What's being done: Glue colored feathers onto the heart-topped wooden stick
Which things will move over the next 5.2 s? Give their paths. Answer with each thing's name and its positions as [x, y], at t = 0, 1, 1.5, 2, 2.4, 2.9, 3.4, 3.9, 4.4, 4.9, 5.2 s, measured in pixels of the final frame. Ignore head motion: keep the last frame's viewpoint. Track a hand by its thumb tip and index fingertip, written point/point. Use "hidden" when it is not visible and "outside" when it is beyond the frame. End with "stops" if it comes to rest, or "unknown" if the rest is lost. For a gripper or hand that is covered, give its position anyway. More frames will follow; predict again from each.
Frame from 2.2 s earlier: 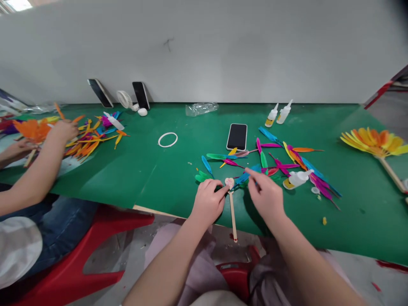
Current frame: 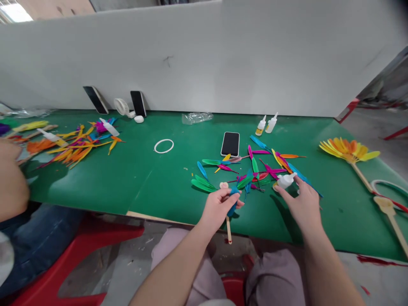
white glue bottle: [285, 181] [278, 168] [270, 172] [268, 173] [273, 168] [282, 166] [276, 170] [275, 172] [289, 169] [277, 172] [280, 170]
blue feather: [233, 202] [244, 197] [247, 198] [244, 202] [244, 204] stops
left hand: [240, 193]/[241, 195] [247, 198]/[250, 211] [252, 201]/[255, 214] [251, 200]/[255, 214] [250, 198]/[254, 213] stops
right hand: [278, 186]/[292, 177] [285, 173]/[284, 158] [273, 182]/[275, 166] [269, 182]/[273, 166] [282, 173]/[280, 162] [304, 161]/[286, 157] [294, 171]/[282, 160] [292, 180]/[282, 164] [315, 168]/[293, 158] [294, 178]/[282, 162] [296, 175]/[285, 161]

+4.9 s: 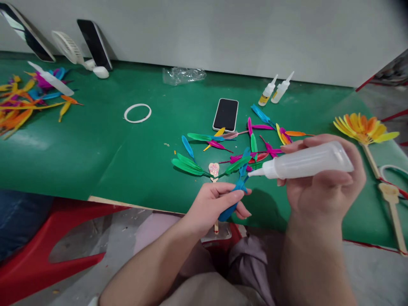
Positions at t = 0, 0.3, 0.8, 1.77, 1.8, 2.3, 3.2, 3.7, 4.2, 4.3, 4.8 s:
white glue bottle: [305, 162] [311, 158] [306, 159] [315, 159] [315, 159] [312, 159] [339, 164] [291, 171] stops
blue feather: [235, 198] [235, 198] [235, 199] [234, 199] [234, 199] [236, 200] [213, 174] [193, 179] [236, 185] [234, 188] [232, 166]
heart-topped wooden stick with green feathers: [214, 178] [214, 178] [214, 178] [214, 178] [214, 178] [214, 178] [214, 178] [214, 178] [214, 178] [214, 178] [213, 199]
left hand: [244, 191]/[247, 203] [244, 192]/[247, 205] [245, 192]/[248, 205] [244, 193]/[247, 210] [245, 193]/[247, 210] [246, 193]/[248, 212] [220, 178]/[224, 174] [199, 180]/[206, 172] [226, 198]/[244, 202] [227, 197]/[244, 201] [203, 181]/[208, 176]
right hand: [342, 176]/[311, 144] [348, 172]/[319, 142] [347, 171]/[312, 142] [356, 170]/[322, 143] [357, 170]/[322, 143] [352, 169]/[319, 142] [340, 168]/[322, 158] [274, 175]/[284, 170] [245, 179]/[241, 187] [235, 174]/[239, 183] [242, 157]/[244, 162]

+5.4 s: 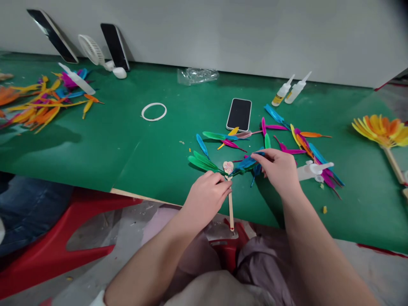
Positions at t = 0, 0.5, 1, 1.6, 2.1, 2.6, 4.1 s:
left hand: [231, 190]/[232, 186] [234, 190]/[233, 172] stops
right hand: [252, 154]/[253, 157] [251, 155]/[252, 156] [253, 154]/[254, 147] [276, 148]/[273, 141] [260, 151]/[263, 142] [258, 150]/[258, 141] [242, 178]/[233, 169]

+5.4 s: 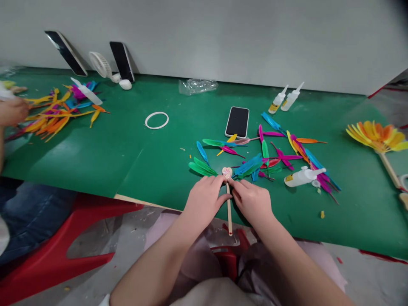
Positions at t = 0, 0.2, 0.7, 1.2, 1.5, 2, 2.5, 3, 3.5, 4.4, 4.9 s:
blue feather: hidden hidden hidden hidden hidden hidden hidden hidden hidden [222, 144] [230, 144]
left hand: [232, 196]/[227, 185] [216, 176]/[213, 171] [203, 161]/[202, 149] [188, 151]/[185, 144] [201, 157]/[193, 144] [191, 155]/[189, 147] [203, 163]/[194, 147] [203, 164]/[196, 149] [204, 162]/[196, 149] [219, 138]/[214, 142] [220, 140]/[223, 138]

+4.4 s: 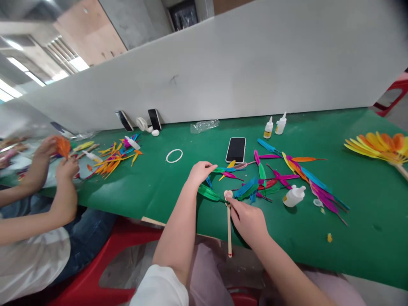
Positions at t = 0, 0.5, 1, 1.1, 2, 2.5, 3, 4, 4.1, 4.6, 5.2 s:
blue feather: [222, 170] [228, 169] [215, 166] [211, 175] [210, 187] [211, 181] [217, 162] [213, 163] stops
magenta feather: hidden hidden hidden hidden hidden hidden [270, 181] [266, 171] [269, 175] [312, 164] [269, 174]
green feather: [262, 172] [262, 172] [262, 172] [262, 172] [262, 172] [262, 172] [262, 172] [261, 154] [262, 153] [331, 125] [286, 156]
red feather: [270, 183] [270, 183] [270, 183] [270, 183] [270, 183] [270, 183] [269, 178] [265, 168] [268, 170] [307, 164] [269, 169]
left hand: [218, 165]/[215, 168] [219, 167]/[222, 165] [204, 164]/[206, 153] [203, 170]/[205, 158] [202, 172]/[207, 167] [204, 173]/[206, 163] [217, 171]/[215, 165] [236, 171]/[237, 167] [250, 179]/[250, 176] [261, 190]/[258, 193] [220, 170]/[225, 170]
right hand: [233, 205]/[227, 198] [237, 203]/[229, 196] [249, 193]/[246, 181] [247, 193]/[245, 181] [235, 206]/[229, 201] [237, 202]/[231, 193] [253, 193]/[251, 185] [273, 185]/[273, 173] [274, 185]/[276, 173] [303, 188]/[324, 178] [275, 186]/[273, 175]

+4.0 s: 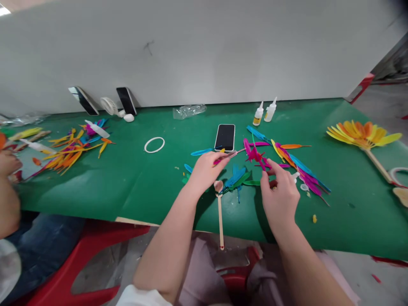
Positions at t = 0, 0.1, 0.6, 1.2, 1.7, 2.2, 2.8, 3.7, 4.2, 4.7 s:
heart-topped wooden stick with green feathers: [220, 213] [220, 213] [220, 213] [220, 213] [220, 213] [219, 214] [218, 216] [218, 215] [226, 221] [215, 199]
green feather: hidden hidden hidden [219, 159] [198, 170] [200, 171] [200, 171] [200, 171] hidden hidden
magenta feather: [260, 159] [263, 162] [312, 149] [263, 162] hidden hidden hidden hidden hidden hidden
green feather: [253, 141] [254, 141] [330, 107] [278, 143] [256, 158] stops
red feather: [257, 156] [260, 157] [303, 149] [260, 157] [246, 165] stops
left hand: [228, 160]/[229, 156] [242, 167]/[242, 164] [253, 179]/[249, 182] [210, 159]/[215, 160] [185, 173]/[190, 175] [186, 175]/[189, 177] [186, 170]/[187, 157] [187, 163]/[186, 154] [235, 140]/[236, 137] [253, 131]/[258, 133]
right hand: [267, 173]/[267, 161] [269, 173]/[271, 160] [301, 175]/[325, 164] [269, 174]/[267, 163] [241, 182]/[238, 174] [220, 195]/[217, 188] [218, 199]/[215, 190] [228, 191]/[221, 185] [220, 199]/[209, 192] [199, 227]/[197, 224]

